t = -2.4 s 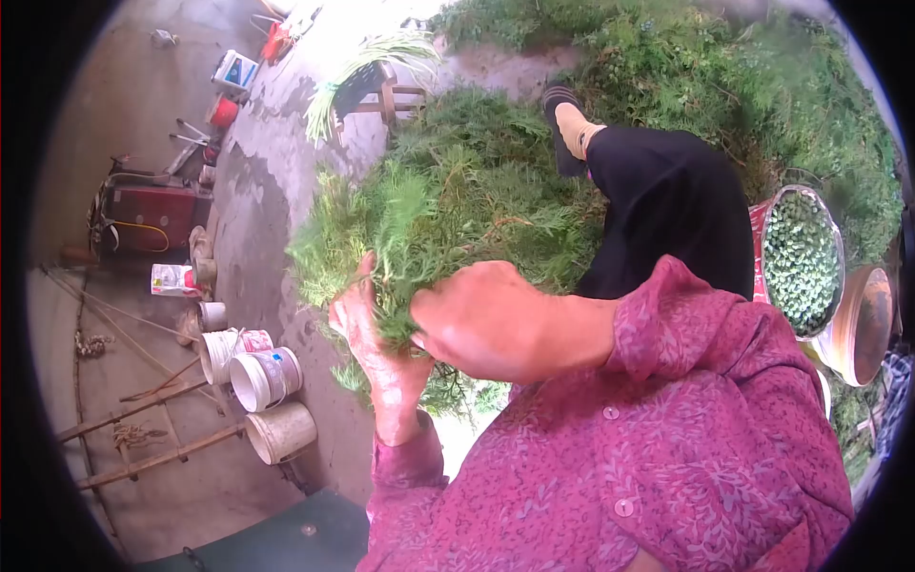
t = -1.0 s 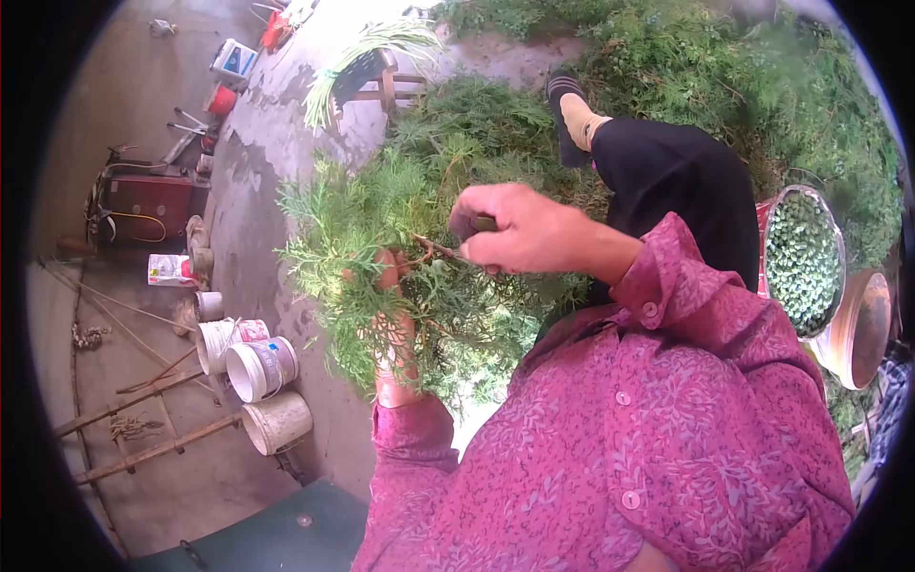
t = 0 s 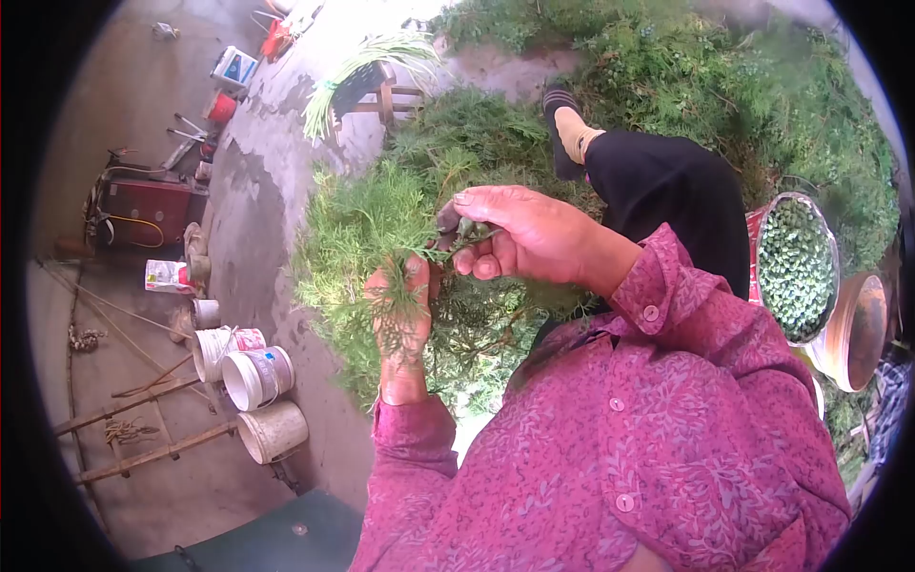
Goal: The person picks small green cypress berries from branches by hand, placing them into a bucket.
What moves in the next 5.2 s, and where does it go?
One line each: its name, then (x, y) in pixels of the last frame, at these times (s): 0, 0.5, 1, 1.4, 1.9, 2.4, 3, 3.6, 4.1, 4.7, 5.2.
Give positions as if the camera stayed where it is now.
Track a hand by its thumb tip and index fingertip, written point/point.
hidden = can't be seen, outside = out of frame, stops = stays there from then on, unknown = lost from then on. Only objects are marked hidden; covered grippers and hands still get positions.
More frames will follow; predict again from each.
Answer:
leafy cypress branch: (407, 272) (423, 279) (404, 273) (408, 260) (384, 238) (395, 237) (399, 237) (374, 248) (389, 261) (405, 266) (427, 273)
left hand: (420, 253)/(422, 256) (424, 258)/(437, 251) (380, 239)/(380, 242) (323, 219)/(330, 217) (249, 181)/(265, 184) (271, 175)/(284, 180) (268, 165)/(282, 169) (267, 213)/(279, 218) (268, 222)/(281, 223) (300, 247)/(317, 247) (336, 237)/(352, 236)
right hand: (465, 203)/(447, 218) (467, 225)/(457, 225) (689, 134)/(681, 126) (817, 223)/(823, 209) (488, 303)/(475, 286) (468, 275)/(481, 275) (496, 312)/(483, 292) (689, 240)/(681, 229) (816, 223)/(825, 211) (513, 236)/(512, 214) (517, 298)/(508, 265)

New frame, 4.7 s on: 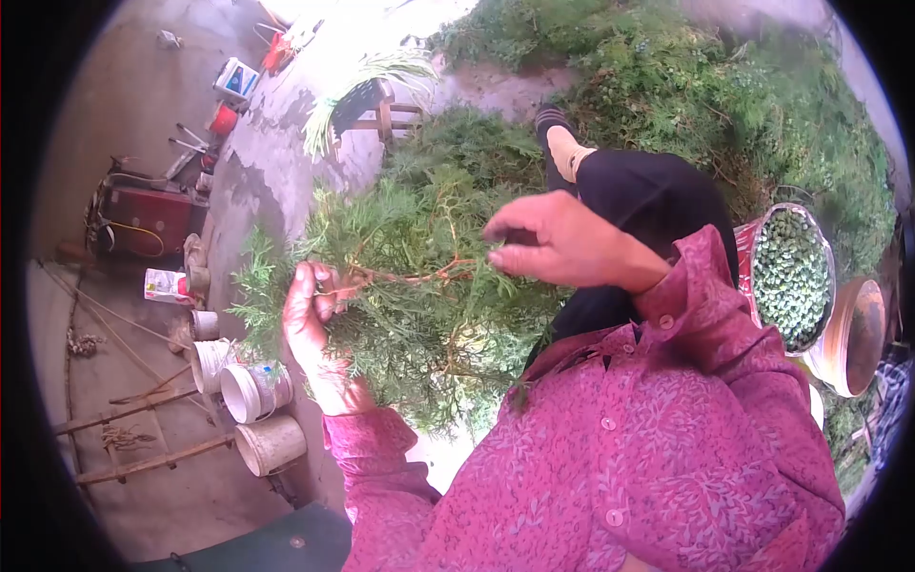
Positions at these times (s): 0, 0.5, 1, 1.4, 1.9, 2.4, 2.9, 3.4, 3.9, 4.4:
leafy cypress branch: (400, 286) (422, 292) (440, 311) (468, 345) (523, 344) (497, 300) (500, 284) (508, 289) (568, 296) (537, 281)
left hand: (300, 266)/(317, 266) (335, 258)/(350, 255) (379, 331)/(346, 285) (396, 488)/(372, 384) (517, 319)/(476, 226) (470, 268)/(458, 248) (459, 252)/(446, 247) (492, 245)/(475, 240) (541, 284)/(533, 284) (496, 247)/(494, 258)
right hand: (504, 257)/(504, 236) (511, 316)/(502, 284) (532, 310)/(532, 310) (551, 350)/(527, 348) (562, 308)/(530, 319) (604, 171)/(619, 192) (571, 279)/(563, 244) (573, 308)/(568, 288) (594, 161)/(588, 172) (626, 140)/(618, 138)

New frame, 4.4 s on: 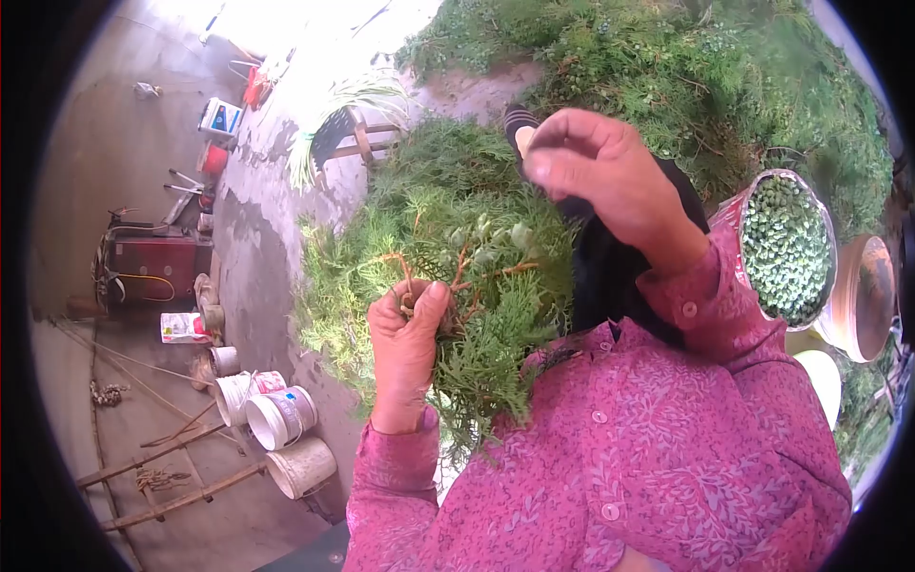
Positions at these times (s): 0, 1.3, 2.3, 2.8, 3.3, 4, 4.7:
leafy cypress branch: (483, 307) (486, 283) (501, 279) (488, 271) (492, 274) (495, 284) (501, 291)
left hand: (438, 283)/(440, 292) (437, 275)/(443, 282) (457, 259)/(460, 267) (444, 252)/(450, 262) (452, 262)/(456, 270) (468, 271)/(463, 280) (463, 275)/(464, 284)
right hand: (533, 164)/(533, 160) (542, 162)/(539, 157) (548, 169)/(548, 178) (519, 222)/(510, 213) (560, 154)/(557, 150) (497, 212)/(502, 191) (543, 158)/(540, 148)

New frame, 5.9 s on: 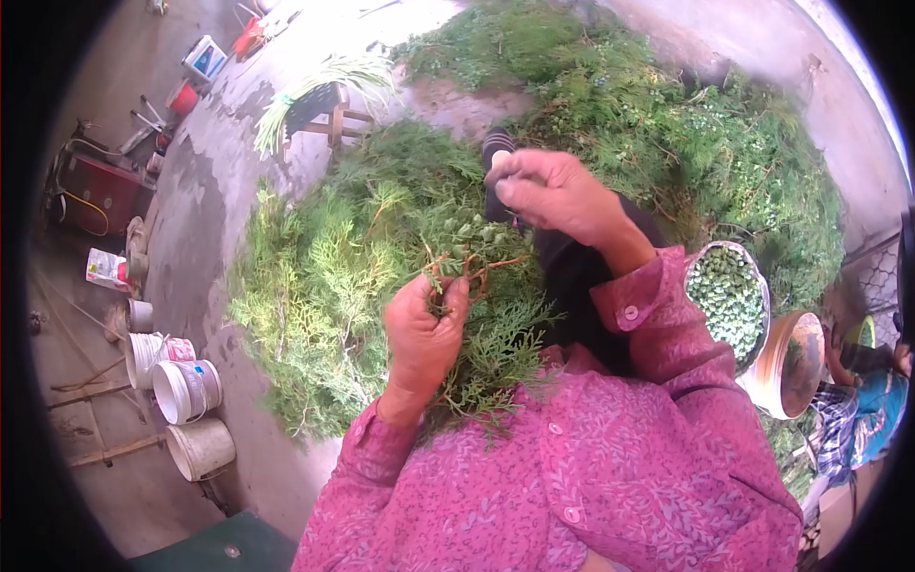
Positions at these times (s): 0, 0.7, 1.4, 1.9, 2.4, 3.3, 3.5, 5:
leafy cypress branch: (479, 303) (478, 297) (480, 287) (477, 324) (465, 418) (489, 380) (490, 371) (487, 356)
left hand: (460, 281)/(454, 287) (454, 281)/(447, 288) (445, 279)/(439, 291) (445, 317)/(441, 325) (440, 400)/(435, 402) (482, 358)/(482, 355) (485, 353)/(480, 353) (457, 348)/(452, 350)
right hand: (504, 191)/(494, 188) (494, 234)/(497, 216) (764, 304)/(762, 301) (781, 349)/(779, 336) (705, 328)/(698, 282) (493, 342)/(503, 303) (497, 326)/(511, 297) (515, 309)/(523, 300)

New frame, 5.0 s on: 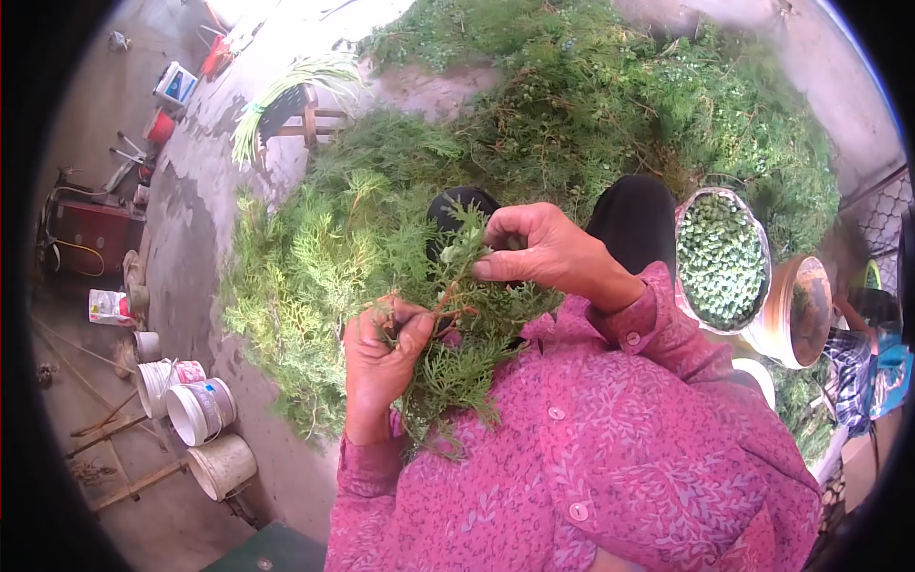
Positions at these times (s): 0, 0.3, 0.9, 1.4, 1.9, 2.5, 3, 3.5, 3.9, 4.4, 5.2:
leafy cypress branch: (460, 322) (462, 317) (455, 324) (454, 325) (462, 330) (458, 336) (464, 340) (460, 305) (437, 291) (416, 285) (431, 291)
left hand: (429, 317)/(425, 320) (435, 321)/(432, 327) (426, 322)/(424, 323) (432, 321)/(426, 323) (437, 328)/(428, 328) (438, 329)/(428, 334) (446, 327)/(438, 332) (409, 302)/(410, 319) (383, 283)/(391, 297) (360, 283)/(368, 288) (398, 288)/(393, 279)
right hand: (481, 267)/(492, 259) (518, 198)/(514, 199) (503, 266)/(499, 254) (509, 301)/(516, 284) (556, 195)/(543, 196) (505, 308)/(479, 278) (511, 309)/(502, 289) (711, 189)/(714, 184) (742, 241)/(753, 231) (482, 246)/(472, 228) (450, 257)/(456, 242)

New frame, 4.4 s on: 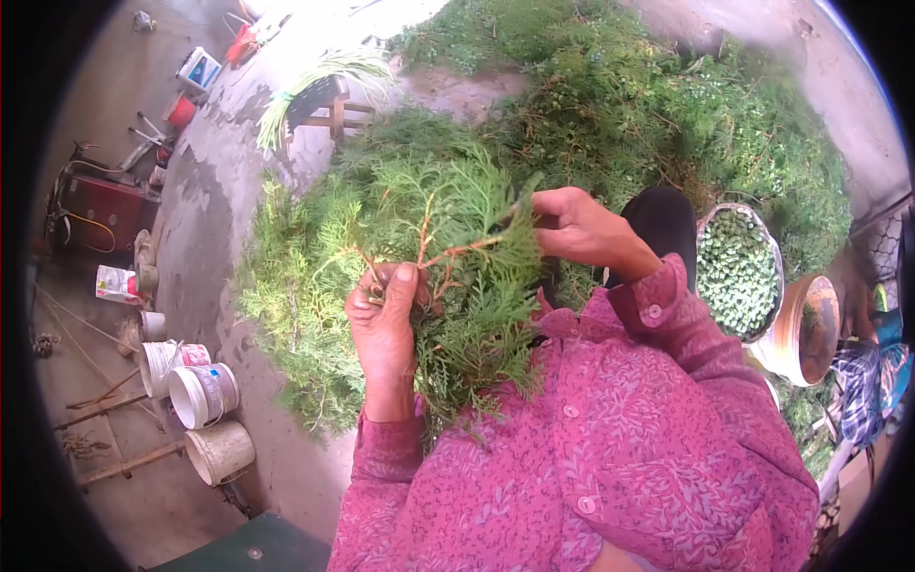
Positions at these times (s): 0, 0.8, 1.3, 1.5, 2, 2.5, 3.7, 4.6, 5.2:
leafy cypress branch: (460, 272) (475, 279) (471, 275) (477, 277) (391, 277) (422, 299) (448, 305) (456, 314) (456, 304)
left hand: (407, 264)/(414, 271) (441, 274)/(438, 264) (454, 289)/(450, 268) (451, 288)/(446, 273) (346, 264)/(346, 263) (360, 307)/(375, 271) (413, 301)/(394, 268) (426, 302)/(418, 286) (417, 299)/(402, 273)
right hand: (526, 239)/(515, 222) (498, 246)/(500, 234) (490, 237)/(482, 231) (480, 234)/(475, 233) (463, 309)/(454, 282) (484, 221)/(478, 199) (451, 241)/(440, 231) (465, 277)/(446, 246) (514, 221)/(497, 217)

